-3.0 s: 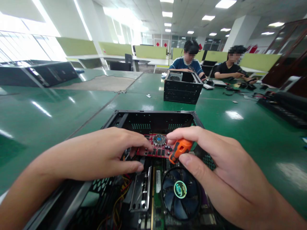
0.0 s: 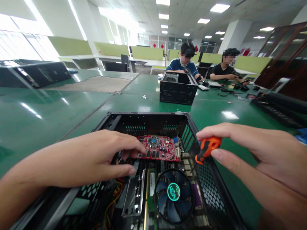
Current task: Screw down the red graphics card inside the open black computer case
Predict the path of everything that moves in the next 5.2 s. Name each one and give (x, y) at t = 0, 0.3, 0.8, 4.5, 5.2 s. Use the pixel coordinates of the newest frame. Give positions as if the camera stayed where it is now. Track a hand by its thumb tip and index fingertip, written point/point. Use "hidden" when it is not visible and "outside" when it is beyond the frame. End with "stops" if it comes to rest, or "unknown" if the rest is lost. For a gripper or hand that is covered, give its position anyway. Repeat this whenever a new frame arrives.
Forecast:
orange and black screwdriver: (205, 150) (199, 151) (194, 151) (175, 174) (169, 165)
left hand: (131, 164)/(142, 157) (133, 165)/(143, 157) (129, 167)/(139, 160) (131, 170)/(137, 165) (130, 171)/(139, 164)
right hand: (210, 149)/(188, 148) (206, 147)/(185, 146) (192, 156)/(179, 140) (181, 165)/(162, 163) (180, 159)/(155, 165)

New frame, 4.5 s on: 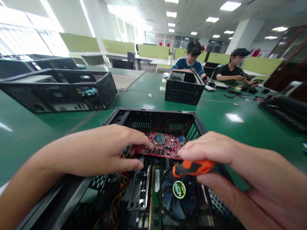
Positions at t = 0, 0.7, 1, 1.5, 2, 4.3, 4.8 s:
orange and black screwdriver: (189, 169) (181, 159) (183, 158) (182, 160) (174, 153) (216, 148) (210, 148)
right hand: (194, 160)/(176, 157) (193, 155)/(167, 159) (194, 154)/(171, 158) (177, 167)/(160, 153) (179, 151)/(162, 148) (226, 142)/(206, 162) (208, 145)/(196, 155)

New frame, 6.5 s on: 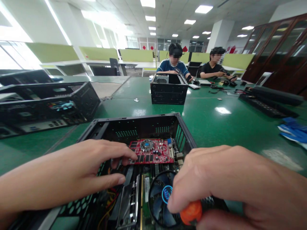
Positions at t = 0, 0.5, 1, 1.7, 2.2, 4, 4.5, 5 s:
orange and black screwdriver: (191, 213) (156, 218) (158, 208) (159, 154) (154, 163) (196, 162) (196, 211) (197, 209)
left hand: (120, 176)/(129, 161) (123, 176)/(132, 160) (123, 177)/(132, 161) (122, 177)/(133, 163) stops
right hand: (180, 229)/(167, 223) (149, 204)/outside (150, 213)/(150, 222) (165, 153)/(142, 151) (153, 164)/(136, 161) (204, 166)/(182, 160) (196, 202)/(182, 227) outside/(187, 228)

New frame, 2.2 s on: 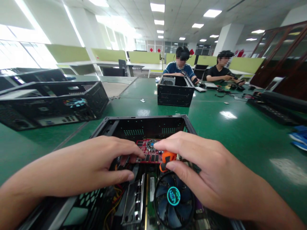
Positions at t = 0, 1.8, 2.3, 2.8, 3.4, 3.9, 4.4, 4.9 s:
orange and black screwdriver: (167, 160) (208, 163) (210, 209) (209, 208) (162, 206) (163, 228) (166, 159) (165, 164)
right hand: (166, 161)/(150, 157) (216, 167)/(194, 160) (208, 201)/(198, 222) outside/(200, 224) (159, 217)/(125, 203) outside (171, 157)/(148, 159) (157, 169)/(144, 164)

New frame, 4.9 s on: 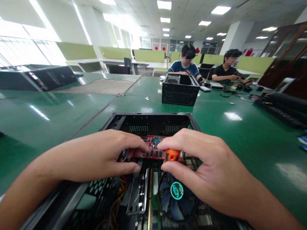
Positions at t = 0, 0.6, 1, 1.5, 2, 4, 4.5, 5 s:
orange and black screwdriver: (171, 157) (182, 152) (199, 146) (189, 152) (197, 145) (215, 220) (175, 208) (171, 169)
right hand: (163, 160)/(151, 155) (183, 149)/(164, 145) (206, 141)/(186, 138) (190, 150)/(172, 152) (198, 143)/(182, 140) outside (181, 205)/(152, 212) unknown

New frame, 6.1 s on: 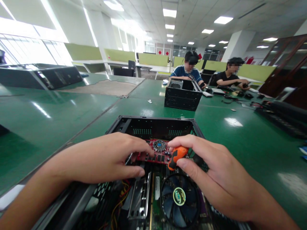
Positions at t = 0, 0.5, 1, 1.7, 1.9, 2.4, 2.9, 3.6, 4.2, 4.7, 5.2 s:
orange and black screwdriver: (177, 157) (177, 166) (189, 155) (212, 151) (209, 151) (207, 152) (206, 152) (221, 196) (217, 198) (183, 199) (177, 201)
left hand: (141, 171)/(152, 163) (142, 171)/(150, 164) (142, 170)/(149, 164) (132, 166)/(143, 153) (132, 165)/(143, 153) (137, 166)/(147, 153) (144, 167)/(150, 156) (145, 167)/(153, 156) (144, 167)/(154, 156) (144, 166)/(154, 161) (144, 165)/(154, 160)
right hand: (182, 156)/(165, 153) (180, 168)/(161, 167) (196, 153)/(178, 148) (216, 148)/(195, 148) (204, 157)/(190, 144) (210, 149)/(192, 151) (199, 157)/(189, 145) (225, 198)/(218, 207) (207, 199)/(210, 209) (186, 211)/(156, 200) (175, 207)/(146, 195)

